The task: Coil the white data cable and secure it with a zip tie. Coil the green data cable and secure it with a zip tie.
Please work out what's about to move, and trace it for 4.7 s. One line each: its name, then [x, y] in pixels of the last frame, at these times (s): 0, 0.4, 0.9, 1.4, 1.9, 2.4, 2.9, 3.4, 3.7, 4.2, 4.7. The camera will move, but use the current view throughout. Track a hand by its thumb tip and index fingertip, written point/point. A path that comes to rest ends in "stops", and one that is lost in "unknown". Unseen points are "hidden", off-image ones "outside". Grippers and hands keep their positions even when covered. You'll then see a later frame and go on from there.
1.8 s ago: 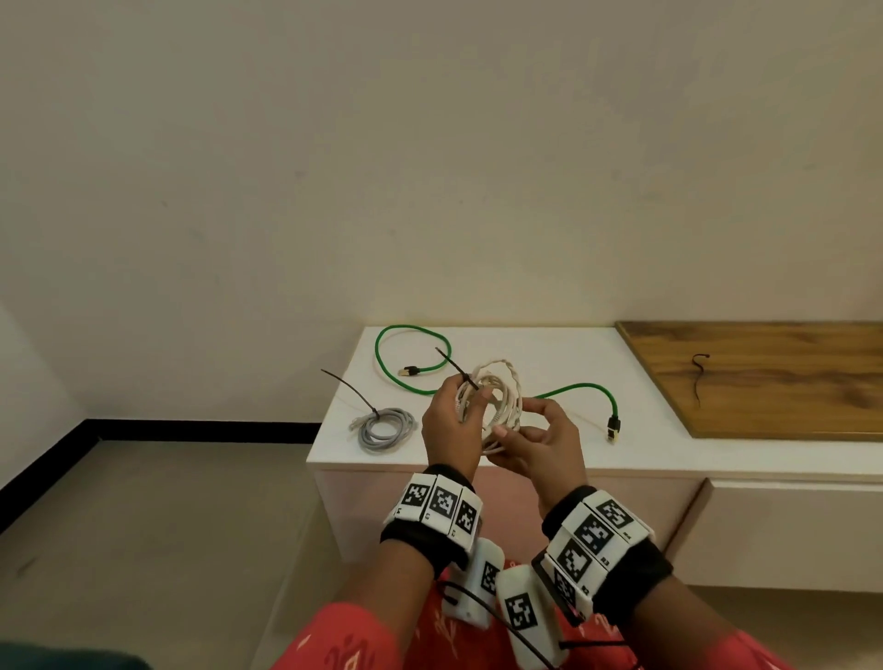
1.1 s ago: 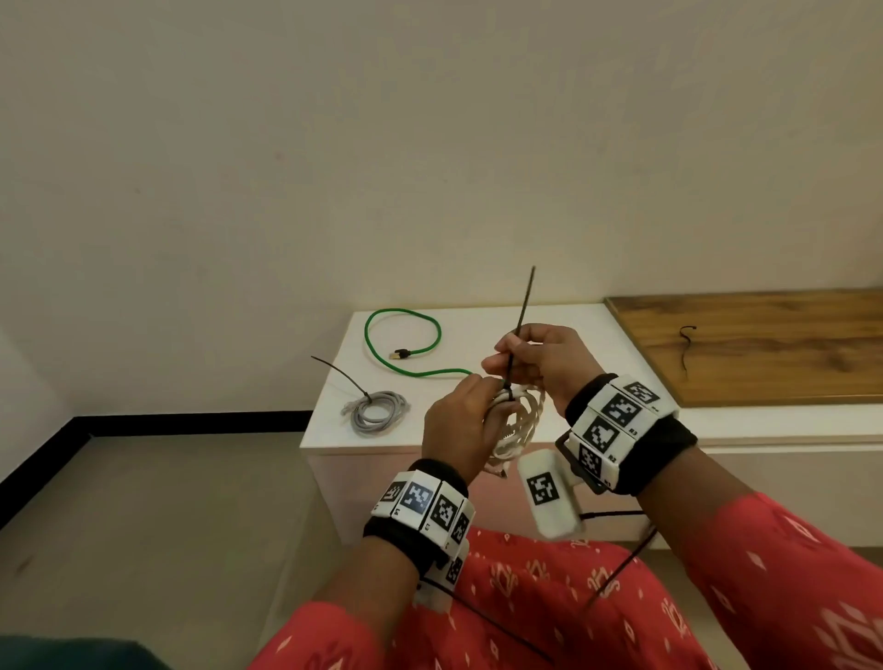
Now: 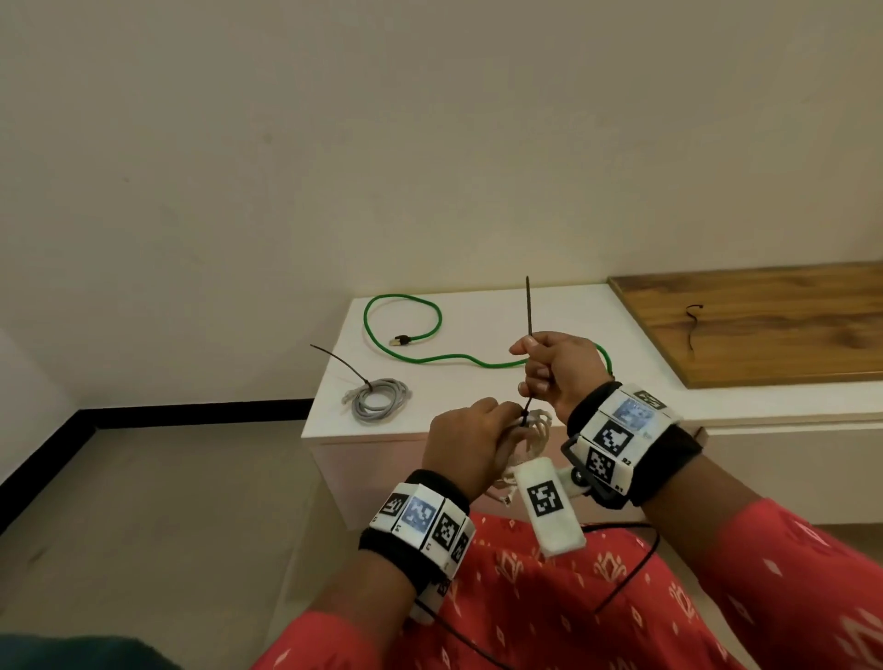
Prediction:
white data cable: [531, 434] [513, 458] [473, 397] [455, 394] [452, 402] stops
green data cable: [453, 356] [453, 356] [453, 356] [453, 356] [459, 352] [497, 333] [591, 354] [578, 394] [580, 407] [555, 427] [540, 373]
straight black zip tie: [530, 332] [511, 342] [436, 332] [440, 362] [453, 370] stops
left hand: [531, 430]/[517, 433] [508, 408]/[507, 406] [482, 377]/[461, 376] [432, 390]/[438, 383] [423, 368]/[426, 360] [445, 362]/[448, 351] [569, 357]/[563, 321] [684, 380]/[642, 328] [695, 370]/[691, 382] [719, 425]/[729, 407] [654, 394]/[639, 399]
right hand: [527, 345]/[514, 354] [511, 369]/[499, 382] [486, 381]/[485, 364] [479, 402]/[474, 379] [587, 339]/[589, 334] [661, 299]/[658, 305] [779, 270]/[769, 288] [780, 267]/[742, 283] [792, 275]/[768, 297] [715, 317]/[720, 336] [692, 404]/[728, 438]

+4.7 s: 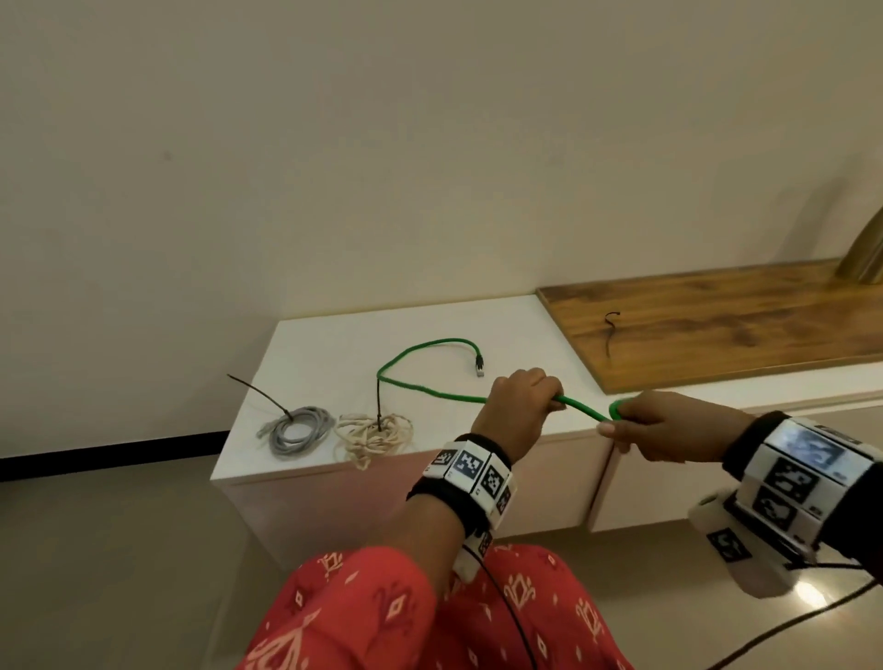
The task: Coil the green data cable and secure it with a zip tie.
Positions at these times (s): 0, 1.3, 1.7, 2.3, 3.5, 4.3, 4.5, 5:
green data cable: [448, 397] [641, 344] [524, 449] [443, 468] [542, 344] [520, 396] [496, 438] [506, 422]
left hand: [562, 408]/[550, 413] [583, 458]/[578, 453] [518, 451]/[490, 457] [431, 475]/[411, 472] [498, 432]/[501, 424] [484, 435]/[472, 433] [485, 428]/[456, 425] [468, 442]/[459, 438]
right hand: [592, 418]/[625, 450] [581, 372]/[605, 383] [506, 470]/[535, 482] [448, 482]/[473, 499] [539, 296]/[529, 332] [483, 400]/[506, 428] [475, 401]/[499, 458] [485, 443]/[523, 454]

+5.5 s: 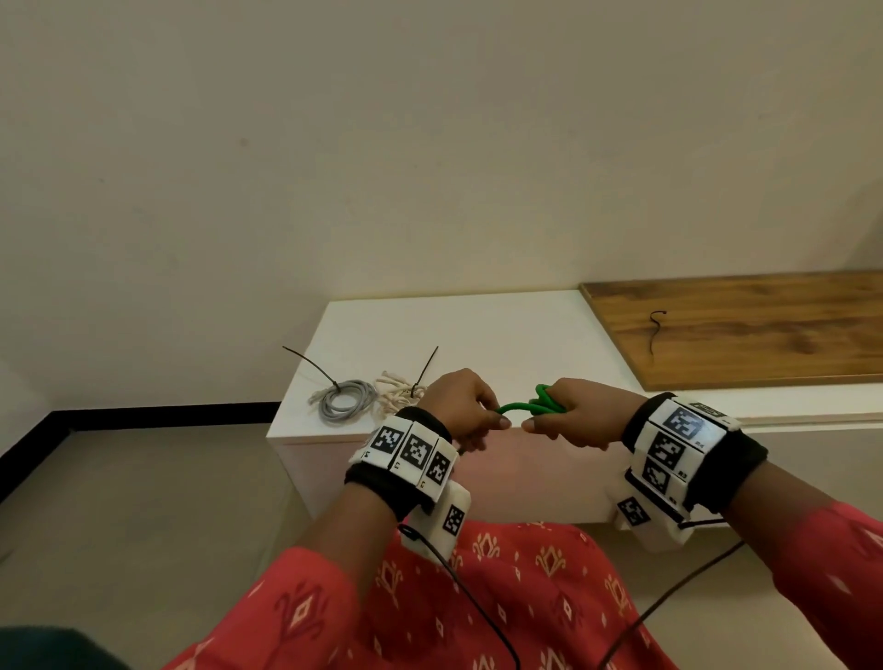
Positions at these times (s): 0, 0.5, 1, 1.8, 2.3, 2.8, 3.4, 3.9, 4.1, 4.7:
green data cable: [539, 403] [545, 406] [581, 341] [565, 420] [531, 411] [530, 409] [524, 369] [513, 371] [509, 372] [511, 391]
bent black zip tie: [655, 330] [655, 330] [655, 330] [655, 330] [655, 330] [655, 330] [655, 330] [646, 317] [643, 341] [578, 442]
left hand: [510, 424]/[500, 424] [506, 381]/[505, 381] [507, 403]/[514, 420] [556, 414]/[534, 381] [508, 370]/[506, 379] [502, 381]/[514, 383] [504, 353]/[514, 352] [494, 357]/[503, 356] [490, 359]/[498, 359] [492, 373]/[493, 367]
right hand: [518, 423]/[551, 434] [530, 402]/[556, 423] [590, 288]/[591, 312] [512, 371]/[538, 432] [518, 390]/[504, 390] [524, 389]/[515, 381] [669, 320]/[664, 321] [653, 325]/[655, 325] [633, 323]/[622, 322] [524, 408]/[521, 410]

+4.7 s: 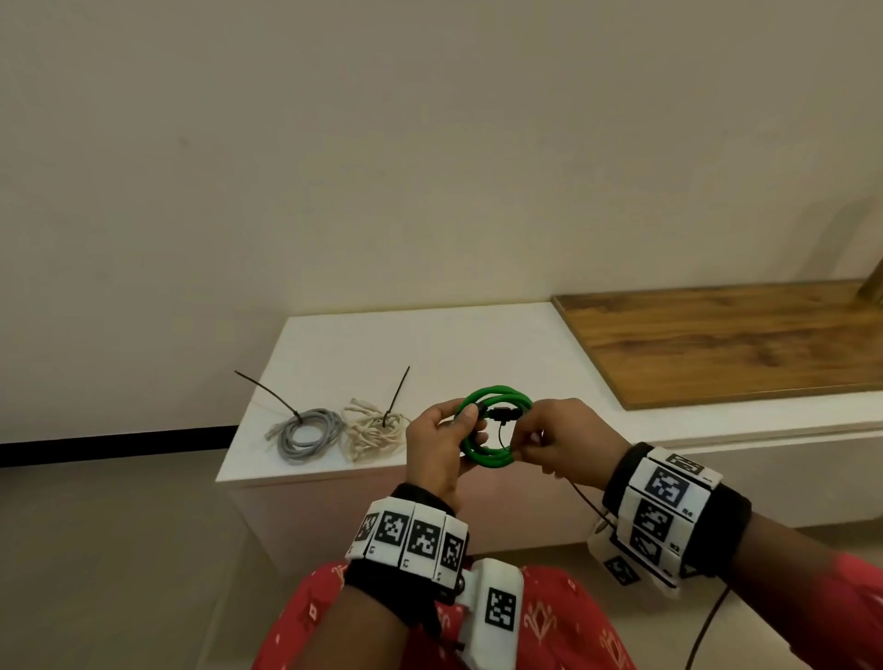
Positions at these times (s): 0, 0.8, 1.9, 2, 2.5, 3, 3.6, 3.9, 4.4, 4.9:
green data cable: [494, 426] [516, 423] [515, 449] [514, 449] [498, 454] [495, 466] [508, 480] stops
bent black zip tie: [568, 481] [554, 514] [591, 541] [589, 541] [540, 495] [526, 441] [513, 453] [516, 462] [517, 455] [517, 454]
left hand: [473, 406]/[474, 398] [502, 410]/[501, 404] [502, 430]/[510, 423] [504, 429]/[514, 423] [477, 429]/[484, 417] [469, 432]/[466, 417] [491, 446]/[484, 427] [495, 450]/[489, 426] [501, 451]/[496, 426] [509, 457]/[498, 415]
right hand: [509, 445]/[505, 446] [516, 422]/[524, 428] [521, 469]/[522, 453] [520, 467]/[520, 453] [517, 463]/[494, 462] [499, 462]/[494, 469] [510, 432]/[510, 454] [512, 431]/[520, 459] stops

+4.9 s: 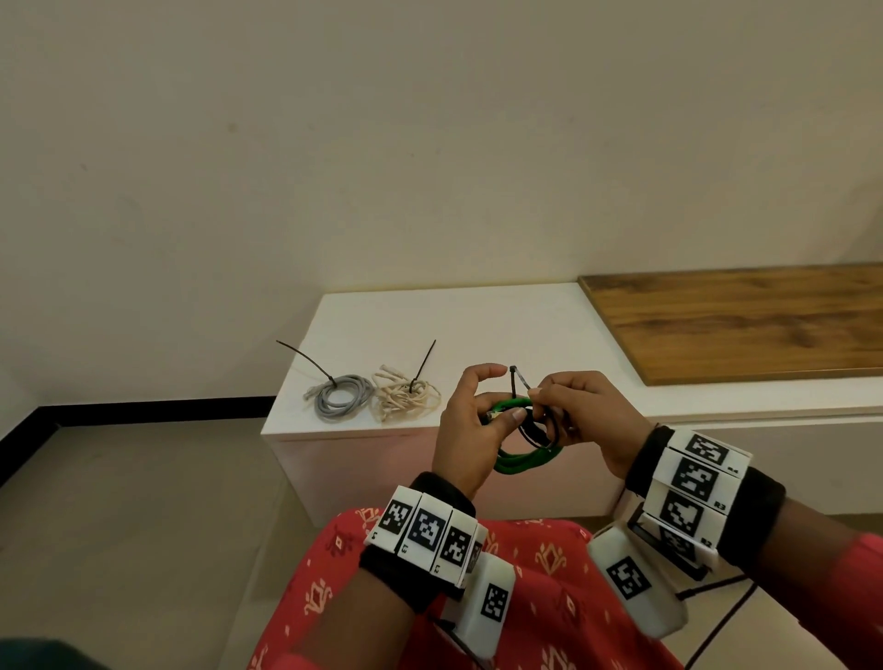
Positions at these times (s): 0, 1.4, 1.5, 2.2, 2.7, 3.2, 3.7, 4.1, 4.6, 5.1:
green data cable: [521, 435] [503, 430] [502, 431] [513, 434] [526, 448] [536, 455] [544, 452] [525, 437] [509, 422] [516, 421]
bent black zip tie: [530, 407] [506, 436] [505, 436] [520, 428] [527, 431] [536, 427] [536, 432] [550, 381] [504, 427] [510, 426]
left hand: [523, 411]/[514, 372] [485, 391]/[489, 387] [482, 389]/[486, 386] [493, 381]/[496, 379] [504, 391]/[508, 397] [519, 407]/[539, 398] [521, 407]/[537, 401] [490, 395]/[511, 388] [477, 388]/[501, 371] [482, 386]/[506, 369]
right hand: [528, 388]/[535, 415] [513, 414]/[522, 443] [514, 414]/[523, 443] [521, 394]/[520, 363] [512, 404]/[507, 392] [533, 384]/[527, 394] [541, 386]/[543, 396] [530, 363]/[541, 332] [507, 395]/[516, 415] [512, 394]/[520, 416]

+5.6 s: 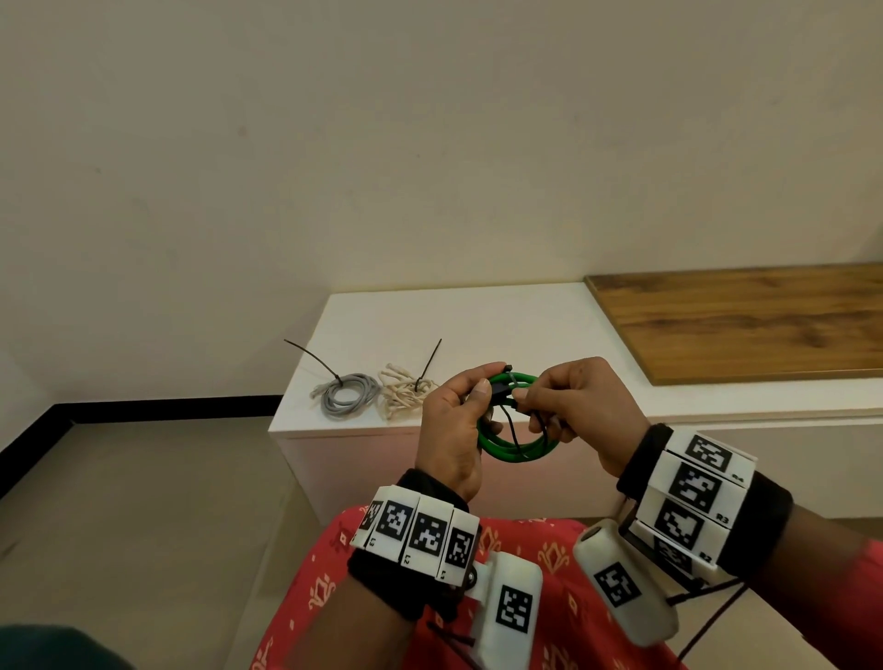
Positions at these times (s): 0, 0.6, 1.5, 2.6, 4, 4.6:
green data cable: [517, 417] [516, 417] [533, 427] [543, 430] [535, 442] [493, 410]
bent black zip tie: [513, 426] [512, 425] [538, 401] [563, 333] [560, 312] [455, 314]
left hand: [484, 384]/[507, 367] [484, 384]/[507, 369] [509, 388]/[538, 376] [509, 390]/[538, 379] [538, 411]/[534, 386] [484, 386]/[472, 375]
right hand: [515, 391]/[521, 412] [515, 393]/[521, 412] [524, 366]/[529, 358] [534, 353]/[545, 370] [523, 347]/[539, 356] [514, 400]/[510, 382]

